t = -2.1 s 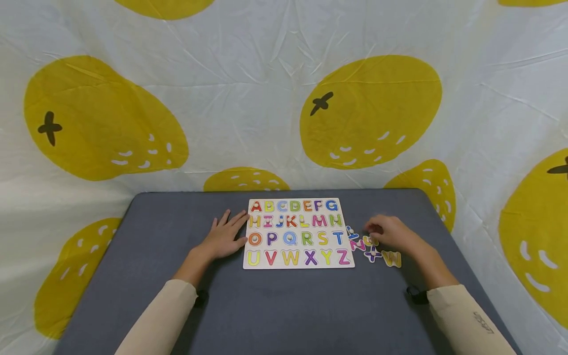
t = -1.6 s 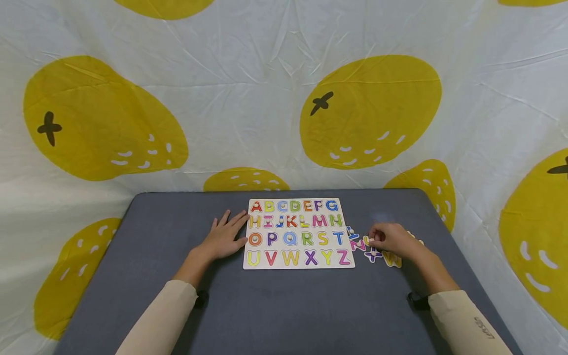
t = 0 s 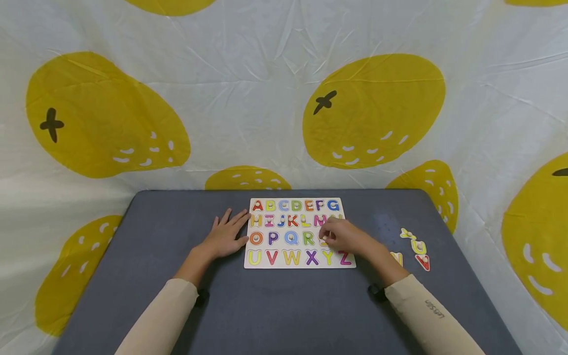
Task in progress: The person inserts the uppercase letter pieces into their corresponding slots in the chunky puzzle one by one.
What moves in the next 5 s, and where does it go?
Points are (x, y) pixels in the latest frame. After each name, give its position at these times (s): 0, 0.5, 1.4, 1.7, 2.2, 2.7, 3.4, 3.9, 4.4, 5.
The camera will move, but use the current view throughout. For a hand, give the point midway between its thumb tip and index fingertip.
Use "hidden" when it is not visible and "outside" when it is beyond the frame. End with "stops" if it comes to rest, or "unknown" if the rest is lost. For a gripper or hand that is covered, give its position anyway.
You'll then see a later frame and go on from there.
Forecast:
blue letter T piece: (353, 234) (353, 234) (353, 234) (353, 234) (354, 235) (353, 234) (347, 236) (341, 236) stops
right hand: (330, 241) (328, 241) (350, 226) (359, 229) (357, 234) (359, 234) (355, 236) (352, 238) (348, 240) (348, 240)

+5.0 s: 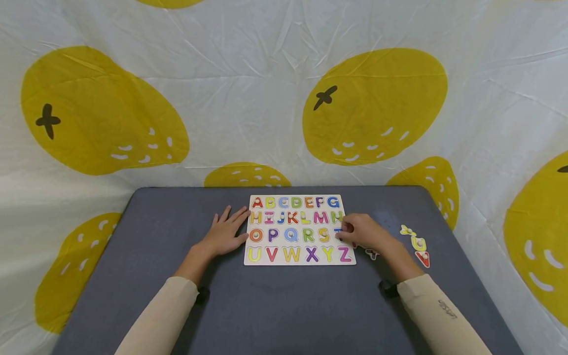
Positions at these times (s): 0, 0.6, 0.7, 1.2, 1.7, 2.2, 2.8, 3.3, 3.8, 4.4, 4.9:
yellow letter U piece: (419, 244) (418, 243) (418, 243) (418, 243) (417, 243) (400, 235) (351, 232) (309, 237) (274, 246) (252, 253) (252, 254)
right hand: (348, 237) (381, 232) (391, 231) (423, 242) (424, 246) (406, 238) (358, 235) (315, 241) (279, 247) (258, 255) (259, 256)

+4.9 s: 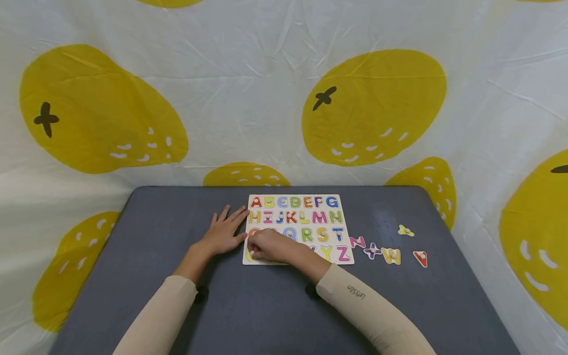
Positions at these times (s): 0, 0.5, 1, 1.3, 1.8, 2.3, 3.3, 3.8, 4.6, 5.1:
red letter V piece: (421, 258) (421, 258) (421, 258) (421, 258) (421, 258) (422, 259) (392, 241) (354, 238) (293, 245) (271, 253)
right hand: (258, 256) (281, 244) (337, 237) (370, 238) (415, 238) (427, 257) (399, 244) (360, 239) (298, 247) (277, 253)

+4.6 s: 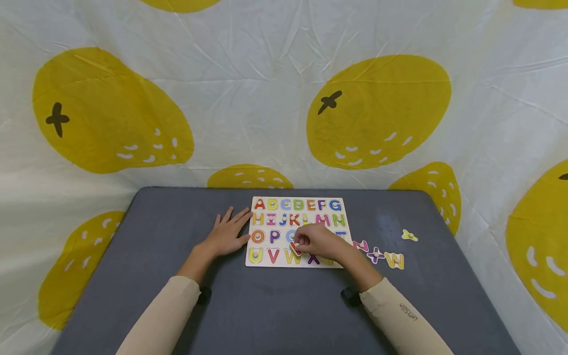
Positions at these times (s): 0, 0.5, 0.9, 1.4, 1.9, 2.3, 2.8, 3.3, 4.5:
red letter V piece: (296, 248) (273, 255) stops
orange-yellow letter W piece: (395, 260) (395, 260) (395, 260) (395, 260) (395, 260) (395, 260) (395, 260) (394, 260) (317, 252)
right hand: (301, 249) (280, 255) (277, 257) (280, 256) (317, 243) (358, 240) (395, 257) (402, 263) (327, 254)

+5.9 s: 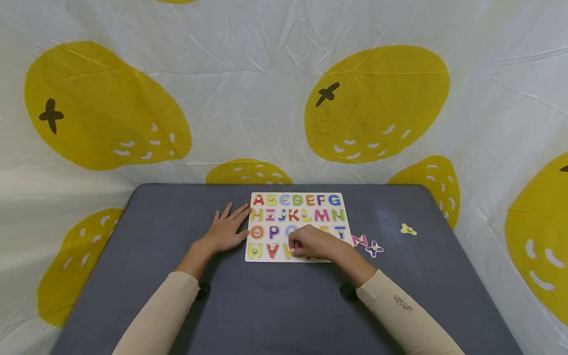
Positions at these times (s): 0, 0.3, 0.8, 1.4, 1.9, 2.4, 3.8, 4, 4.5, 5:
purple letter X piece: (374, 248) (374, 248) (374, 248) (374, 248) (373, 250) (366, 248) (313, 251) stops
right hand: (298, 254) (298, 253) (321, 245) (373, 249) (379, 251) (374, 250) (318, 254) (317, 254) (327, 246) (363, 232)

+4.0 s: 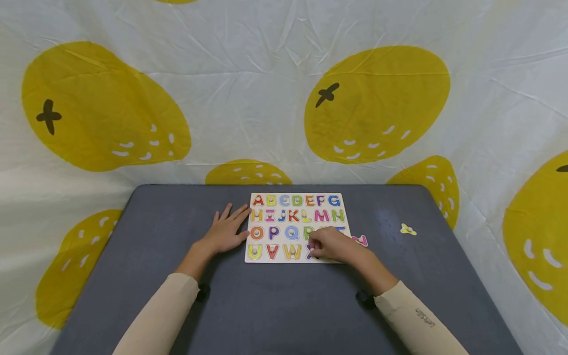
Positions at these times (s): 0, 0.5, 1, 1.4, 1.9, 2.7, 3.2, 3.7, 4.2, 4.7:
yellow letter Y piece: (407, 230) (407, 230) (407, 230) (407, 230) (406, 229) (404, 228) (374, 231) (341, 244) (329, 251) (329, 251)
right hand: (317, 254) (327, 247) (363, 232) (396, 224) (415, 230) (412, 233) (383, 236) (350, 246) (335, 255) (336, 252)

